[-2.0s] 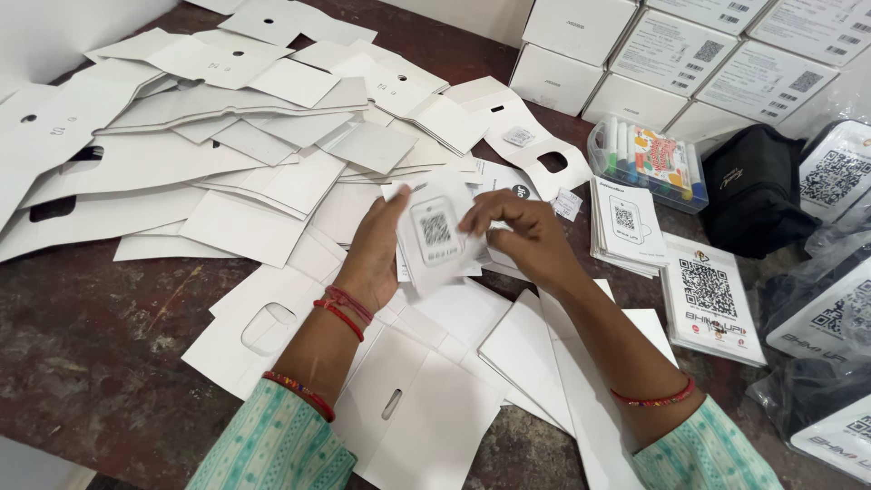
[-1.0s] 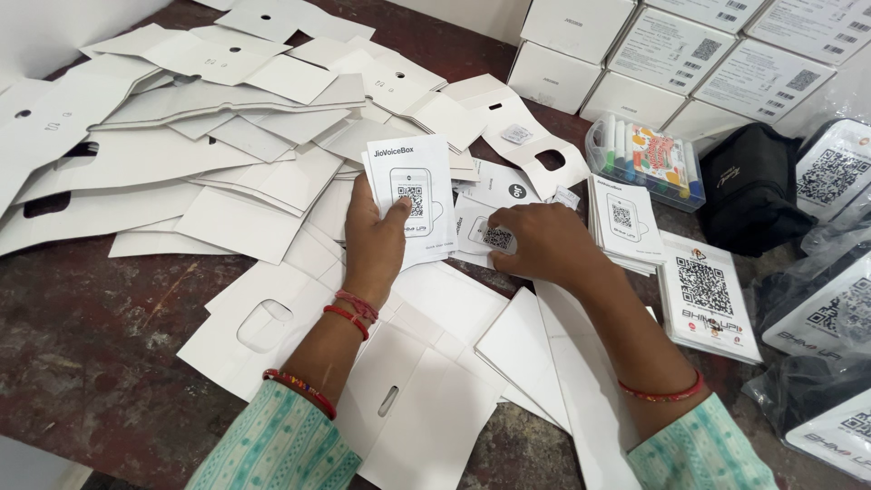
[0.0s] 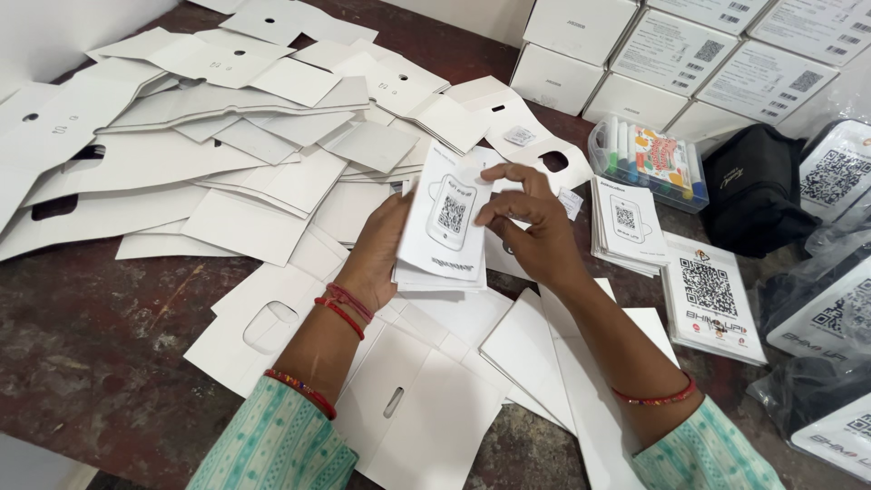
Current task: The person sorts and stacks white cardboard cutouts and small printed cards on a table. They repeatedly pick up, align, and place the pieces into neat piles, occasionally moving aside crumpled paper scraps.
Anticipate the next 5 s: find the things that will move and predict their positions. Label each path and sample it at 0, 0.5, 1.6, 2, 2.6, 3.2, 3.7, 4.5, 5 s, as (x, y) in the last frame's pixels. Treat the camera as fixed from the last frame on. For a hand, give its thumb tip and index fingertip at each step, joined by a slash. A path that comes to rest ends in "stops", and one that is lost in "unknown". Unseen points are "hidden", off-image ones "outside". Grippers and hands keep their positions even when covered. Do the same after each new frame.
stack of white printed leaflets: (438, 234) (439, 226) (406, 205) (407, 195) (433, 196) (464, 235) (427, 198) (421, 200) (421, 203)
white QR code leaflet: (450, 214) (447, 215) (425, 210) (411, 195) (433, 196) hidden hidden hidden hidden
white Jio logo card: (506, 252) (506, 252) (506, 252) (506, 252) (506, 247) (484, 290) (423, 197) (407, 192) (407, 197)
white Jio logo card: (505, 176) (505, 176) (505, 176) (505, 176) (505, 176) (505, 176) (505, 176) (503, 174) (531, 218)
left hand: (421, 177)/(435, 197) (436, 215)/(432, 194) (372, 181)/(375, 170) (396, 184)/(389, 168) (425, 201)/(415, 183) (464, 223)/(463, 252) (427, 205)/(418, 189) (417, 210)/(408, 194) (418, 209)/(409, 194)
right hand: (491, 225)/(479, 223) (500, 208)/(507, 180) (429, 279)/(451, 303) (442, 285)/(452, 286) (500, 261)/(515, 229) (502, 264)/(485, 240) (528, 209)/(532, 176) (485, 200)/(497, 153) (511, 226)/(510, 200)

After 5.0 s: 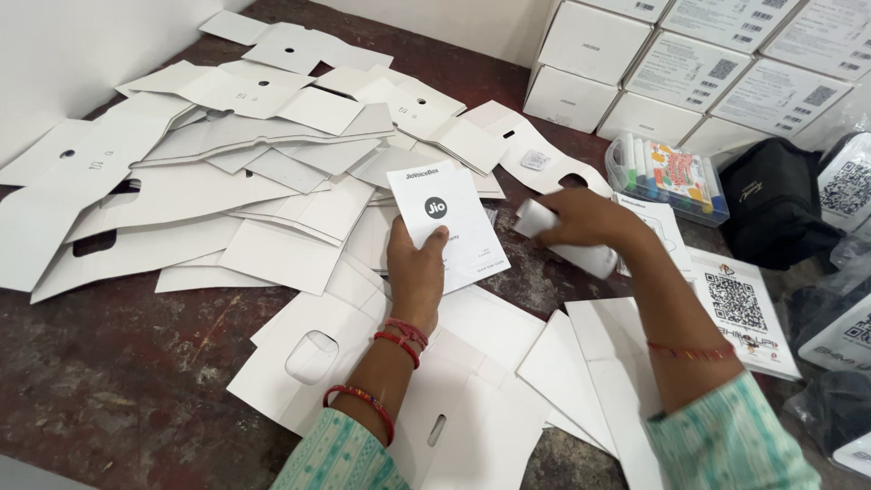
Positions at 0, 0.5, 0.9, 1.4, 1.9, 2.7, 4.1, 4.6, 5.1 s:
stack of white printed leaflets: (446, 225) (474, 230) (453, 231) (453, 224) (509, 224) (527, 222) (660, 234) (657, 234) (652, 249)
white Jio logo card: (446, 225) (468, 228) (448, 229) hidden hidden hidden hidden hidden hidden
white Jio logo card: (565, 241) (523, 271) (522, 164) (449, 224) hidden hidden hidden hidden hidden
left hand: (444, 231)/(434, 216) (464, 240)/(458, 223) (442, 230)/(437, 215) (440, 218)/(425, 197) (476, 234)/(460, 207) (479, 247)/(479, 220) (499, 280)/(492, 240) (501, 284)/(493, 243) (470, 269)/(473, 240)
right hand: (532, 245)/(529, 219) (499, 241)/(510, 232) (563, 175)/(569, 163) (486, 235)/(495, 222) (515, 224)/(507, 209) (521, 232)/(513, 210) (665, 238)/(681, 221) (650, 217)/(687, 200) (598, 222)/(640, 183)

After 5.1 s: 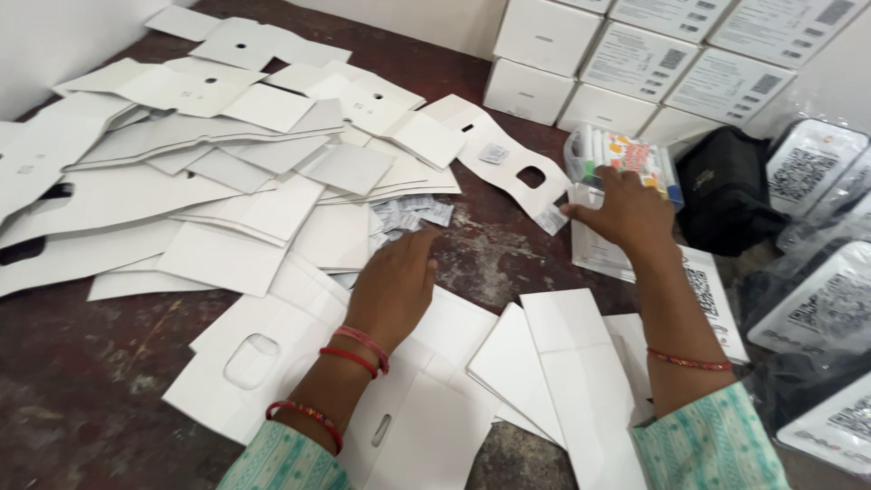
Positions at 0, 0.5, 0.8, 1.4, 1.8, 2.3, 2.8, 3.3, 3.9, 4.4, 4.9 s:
stack of white slotted cardboard cutouts: (333, 235) (327, 216) (258, 194) (236, 182) (232, 189) (236, 190) (268, 208) (271, 222) (329, 252) (306, 201) (315, 250)
bundle of QR leaflets and Jio cards: hidden hidden hidden hidden hidden (355, 251) (359, 254) (430, 230) stops
white Jio logo cards: hidden hidden (342, 220) (343, 234) (344, 245) (474, 301) (503, 336) stops
left hand: (432, 263)/(435, 234) (357, 250)/(351, 236) (320, 192)/(314, 188) (300, 185)/(298, 174) (302, 185)/(301, 174) (309, 194)/(305, 183) (344, 216)/(333, 204) (359, 207)/(355, 194) (436, 243)/(427, 217) (361, 206)/(348, 169) (408, 226)/(396, 203)
right hand: (562, 214)/(603, 174) (431, 275)/(431, 234) (395, 291)/(389, 255) (341, 277)/(327, 208) (387, 278)/(386, 224) (524, 312)/(490, 268) (391, 254)/(386, 196) (492, 212)/(490, 205) (432, 245)/(450, 175) (456, 217)/(477, 178) (484, 224)/(494, 201)

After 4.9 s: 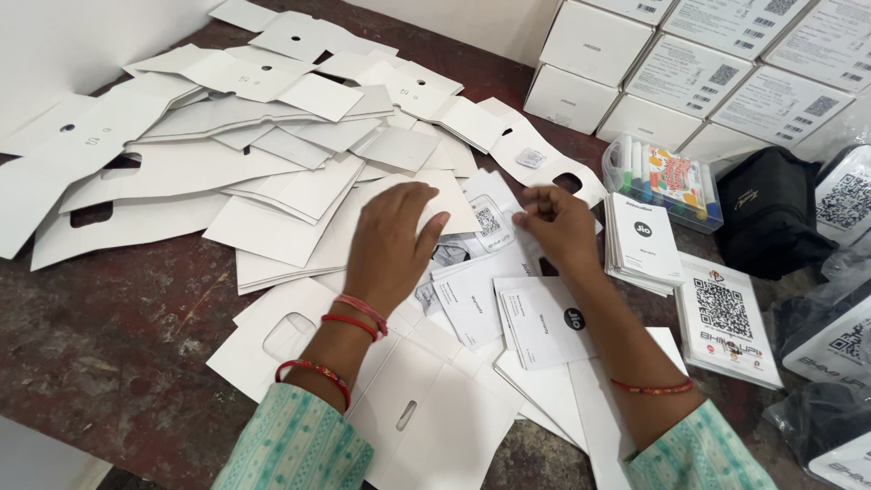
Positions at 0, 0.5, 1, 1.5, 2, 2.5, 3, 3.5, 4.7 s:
bundle of QR leaflets and Jio cards: (490, 218) (490, 229) (539, 177) (453, 180) (456, 184) (449, 181) (446, 179) (423, 176) (430, 192)
white Jio logo card: (470, 302) (470, 302) (470, 302) (470, 302) (471, 302) (492, 246) (469, 278) (478, 257) (553, 182)
left hand: (444, 215)/(433, 191) (480, 270)/(470, 249) (466, 221)/(453, 228) (430, 193)/(430, 177) (433, 204)/(430, 201) (429, 202)/(430, 199) (425, 201)/(426, 200) (411, 197)/(411, 188) (416, 202)/(415, 185)
right hand: (515, 219)/(526, 198) (492, 239)/(515, 204) (559, 175)/(556, 179) (503, 201)/(500, 186) (482, 315)/(463, 265) (510, 221)/(507, 209) (476, 311)/(460, 260) (490, 253)/(488, 244) (599, 157)/(593, 154)

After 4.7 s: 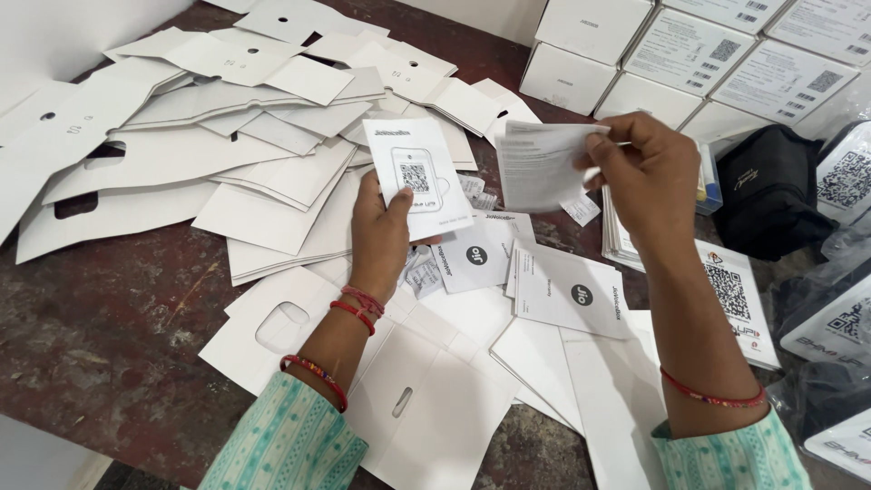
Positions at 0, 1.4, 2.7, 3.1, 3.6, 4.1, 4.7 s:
bundle of QR leaflets and Jio cards: (418, 177) (453, 176) (437, 184) (402, 171) (461, 196) (467, 189) (446, 194)
white Jio logo card: (547, 166) (457, 209) (437, 183) (401, 171) hidden hidden hidden
white Jio logo card: (470, 257) (470, 257) (470, 259) (508, 201) (466, 193) hidden hidden
white Jio logo card: (508, 234) (508, 234) (508, 234) (508, 234) (503, 243) (500, 250) (538, 210)
left hand: (408, 190)/(406, 173) (433, 184)/(448, 174) (421, 186)/(416, 169) (393, 177)/(387, 159) (469, 209)/(457, 184) (447, 206)/(444, 182) (432, 196)/(426, 183)
right hand: (594, 140)/(588, 137) (489, 200)/(500, 203) (489, 274)/(491, 229) (528, 205)/(531, 177) (464, 219)/(483, 201) (502, 250)/(514, 211) (554, 192)/(550, 169)

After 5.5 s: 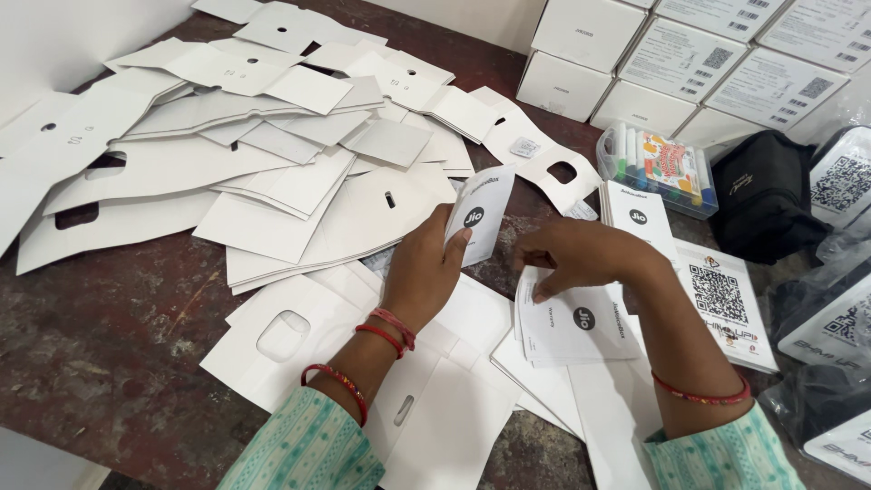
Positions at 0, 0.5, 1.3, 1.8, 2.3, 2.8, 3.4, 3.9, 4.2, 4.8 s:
bundle of QR leaflets and Jio cards: (478, 215) (456, 216) (465, 240) (471, 215) (493, 223) (607, 148) (644, 212) (631, 217) stops
white Jio logo cards: (574, 317) (520, 211) (467, 254) (474, 217) hidden hidden hidden hidden hidden hidden
left hand: (468, 229)/(460, 219) (459, 223)/(456, 209) (460, 213)/(466, 219) (454, 212)/(449, 198) (472, 219)/(445, 178) (497, 272)/(490, 224) (488, 290)/(481, 236) (486, 292)/(483, 237) (488, 292)/(483, 239) (494, 290)/(485, 242)
right hand: (542, 302)/(521, 270) (542, 193)/(547, 184) (477, 245)/(465, 217) (486, 220)/(481, 199) (486, 242)/(482, 210) (614, 172)/(611, 135) (654, 220)/(664, 188) (592, 229)/(643, 176) (587, 221)/(634, 177) (526, 227)/(541, 181)

